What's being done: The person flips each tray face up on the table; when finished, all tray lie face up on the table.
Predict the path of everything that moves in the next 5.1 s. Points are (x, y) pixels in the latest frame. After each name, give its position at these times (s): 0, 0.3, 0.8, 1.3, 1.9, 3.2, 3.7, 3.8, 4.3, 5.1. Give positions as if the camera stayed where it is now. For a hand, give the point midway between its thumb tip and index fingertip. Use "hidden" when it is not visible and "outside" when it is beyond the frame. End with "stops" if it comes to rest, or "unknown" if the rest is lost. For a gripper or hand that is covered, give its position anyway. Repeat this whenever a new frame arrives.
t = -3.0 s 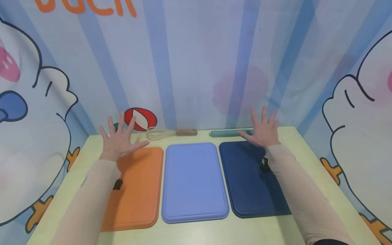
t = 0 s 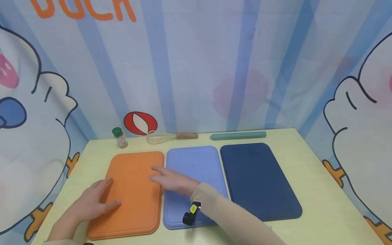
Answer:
left hand: (124, 184) (124, 185) (124, 186) (126, 186) (127, 185) (126, 184) (132, 179) (137, 179) (156, 182) (159, 184)
right hand: (153, 168) (151, 170) (152, 170) (155, 168) (154, 168) (159, 163) (159, 162) (159, 162) (157, 163) (155, 159)

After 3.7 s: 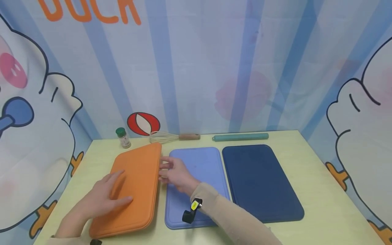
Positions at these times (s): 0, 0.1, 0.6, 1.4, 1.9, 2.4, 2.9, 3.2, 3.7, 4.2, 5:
orange tray: (132, 186) (131, 187) (131, 186) (132, 185) (131, 184) (131, 181) (129, 178) (124, 176) (116, 174) (110, 172) (117, 171)
left hand: (135, 178) (140, 179) (158, 182) (161, 184) (159, 186) (151, 182) (148, 174) (142, 169) (128, 160) (113, 154) (102, 156)
right hand: (162, 162) (161, 162) (159, 163) (157, 159) (155, 155) (152, 151) (149, 150) (149, 154) (151, 158) (154, 163) (157, 170)

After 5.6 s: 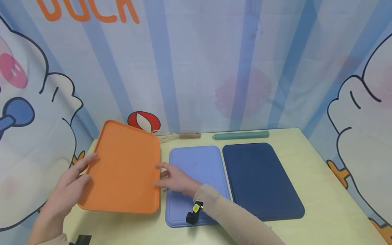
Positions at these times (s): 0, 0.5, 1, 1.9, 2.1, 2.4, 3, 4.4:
orange tray: (124, 167) (128, 166) (132, 169) (136, 173) (136, 174) (136, 175) (135, 177) (133, 181)
left hand: (101, 159) (105, 164) (110, 170) (116, 176) (117, 177) (116, 178) (116, 179) (114, 183)
right hand: (157, 171) (160, 171) (164, 171) (167, 172) (166, 173) (166, 174) (165, 177) (163, 185)

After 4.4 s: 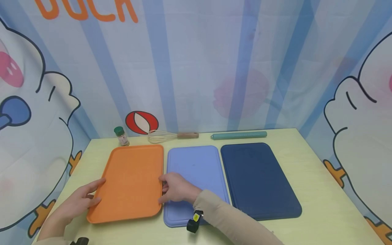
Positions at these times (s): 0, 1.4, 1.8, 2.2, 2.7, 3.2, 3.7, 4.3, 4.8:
left hand: (111, 183) (111, 185) (118, 177) (133, 176) (154, 180) (170, 183) (177, 183) (181, 182) (181, 182)
right hand: (161, 185) (160, 190) (162, 181) (172, 174) (192, 164) (208, 158) stops

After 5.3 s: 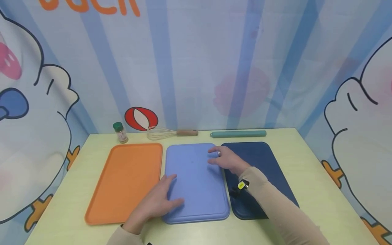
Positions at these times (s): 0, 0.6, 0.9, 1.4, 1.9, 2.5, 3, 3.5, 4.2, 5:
light blue tray: (194, 181) (194, 181) (194, 181) (194, 182) (195, 182) (195, 179) (196, 178) (196, 177) (194, 176) (192, 173)
right hand: (207, 153) (205, 154) (205, 153) (205, 157) (207, 155) (214, 148) (216, 147) (217, 146) (215, 143) (211, 139)

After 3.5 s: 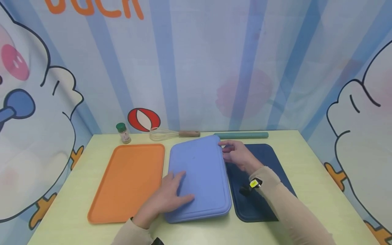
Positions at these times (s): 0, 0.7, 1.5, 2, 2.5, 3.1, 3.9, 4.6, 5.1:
light blue tray: (197, 178) (196, 176) (194, 174) (191, 172) (189, 171) (187, 169) (196, 171) (202, 168) (198, 160)
left hand: (190, 178) (219, 174) (221, 171) (219, 168) (214, 164) (204, 159) (194, 154) (188, 156) (180, 153)
right hand: (219, 148) (217, 144) (212, 140) (210, 138) (207, 135) (200, 131) (191, 130) (188, 133) (201, 136)

